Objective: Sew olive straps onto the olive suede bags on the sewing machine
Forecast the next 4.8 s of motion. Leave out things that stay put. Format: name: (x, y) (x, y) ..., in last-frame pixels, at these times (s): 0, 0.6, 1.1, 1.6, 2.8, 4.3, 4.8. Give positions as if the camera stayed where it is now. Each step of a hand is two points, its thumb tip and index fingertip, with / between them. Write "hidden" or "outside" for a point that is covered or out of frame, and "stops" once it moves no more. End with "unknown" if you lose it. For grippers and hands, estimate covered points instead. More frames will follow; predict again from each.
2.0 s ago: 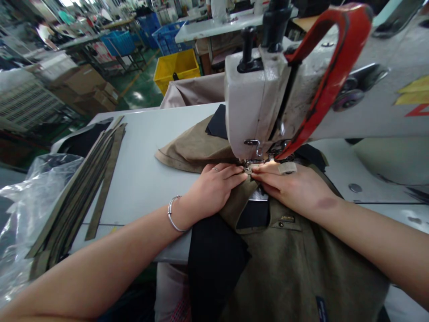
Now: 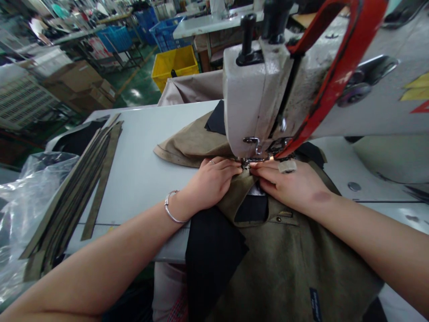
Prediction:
olive suede bag with black lining: (261, 230) (266, 230) (301, 211) (250, 212) (303, 210) (295, 249) (276, 195)
left hand: (233, 177)/(245, 172) (222, 170)/(226, 158) (257, 227)/(241, 213) (274, 195)/(275, 189) (280, 209)/(295, 182) (295, 219)/(292, 214) (244, 196)/(246, 187)
right hand: (262, 178)/(254, 173) (313, 201)/(297, 183) (402, 276)/(389, 236) (401, 175)/(392, 158) unknown

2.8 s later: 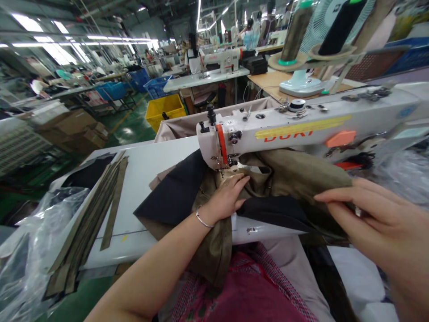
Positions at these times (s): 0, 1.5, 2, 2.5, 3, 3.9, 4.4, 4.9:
olive suede bag with black lining: (251, 192) (257, 222) (241, 190) (242, 183) (241, 184) (238, 186) stops
left hand: (247, 200)/(251, 180) (255, 203)/(255, 202) (222, 193)/(224, 189) (212, 186)/(217, 189) (220, 187)/(222, 190) (224, 200)/(228, 191) (223, 197)/(225, 184) (208, 242)/(220, 230)
right hand: (335, 203)/(324, 197) (244, 183)/(230, 179) (239, 214)/(228, 210) (237, 210)/(229, 198) (236, 211)/(229, 200) (236, 209)/(227, 197) (233, 200)/(225, 188) (232, 216)/(221, 198)

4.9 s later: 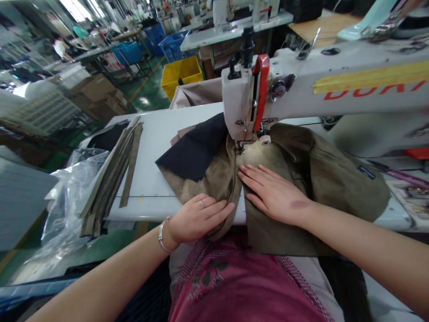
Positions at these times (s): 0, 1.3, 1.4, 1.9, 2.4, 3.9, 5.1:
olive suede bag with black lining: (261, 165) (267, 180) (266, 180) (266, 180) (262, 171) (259, 166) (256, 163)
left hand: (219, 218)/(234, 209) (247, 205)/(249, 204) (241, 222)/(252, 209) (236, 236)/(254, 211) (238, 220)/(252, 195) (243, 212)/(252, 199) (243, 200)/(248, 197)
right hand: (249, 196)/(239, 175) (280, 246)/(257, 225) (278, 247)/(257, 226) (283, 250)/(257, 231) (275, 233)/(253, 217) (263, 220)/(254, 211) (261, 211)/(247, 199)

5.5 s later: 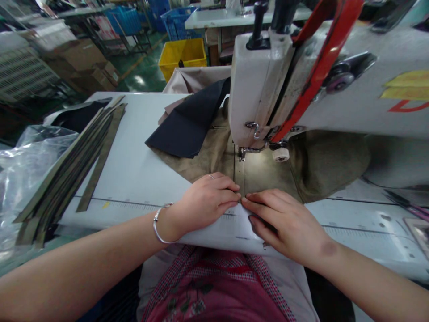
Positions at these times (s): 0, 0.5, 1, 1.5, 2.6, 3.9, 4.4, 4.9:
olive suede bag with black lining: (255, 170) (231, 145) (218, 128) (216, 122) (178, 145) hidden hidden (145, 191)
olive strap: hidden hidden hidden hidden hidden hidden outside (249, 249)
left hand: (238, 203)/(242, 200) (237, 182)/(242, 180) (239, 167)/(241, 165) (237, 161)/(239, 161) (205, 183)/(212, 172) unknown
right hand: (255, 220)/(242, 206) (254, 198)/(243, 186) (251, 181)/(243, 169) (250, 177)/(246, 166) (221, 195)/(212, 180) outside outside (254, 258)/(255, 268)

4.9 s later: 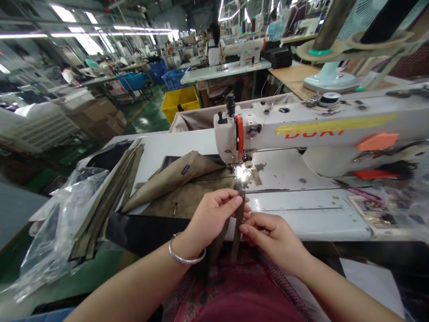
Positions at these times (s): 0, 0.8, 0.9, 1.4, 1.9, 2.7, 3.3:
olive suede bag with black lining: (178, 192) (194, 198) (194, 196) (194, 192) (194, 194) (192, 193) (189, 198)
left hand: (240, 195)/(245, 199) (225, 180)/(230, 178) (227, 181)/(232, 179) (229, 178)/(233, 177) (229, 177)/(234, 178) (227, 173)/(232, 175) (180, 168)/(180, 159)
right hand: (243, 227)/(247, 238) (241, 183)/(238, 183) (241, 183)/(237, 183) (243, 182)/(238, 181) (243, 183)/(237, 178) (244, 181)/(238, 177) (244, 187)/(236, 182)

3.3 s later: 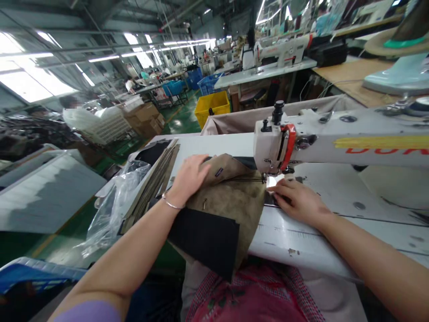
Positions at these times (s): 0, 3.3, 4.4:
olive suede bag with black lining: (218, 201) (351, 245) (313, 239)
left hand: (213, 171)/(213, 162) (302, 227)/(295, 225) (267, 224)/(275, 207)
right hand: (278, 199)/(268, 192) (417, 248)/(413, 250) (276, 252)/(277, 214)

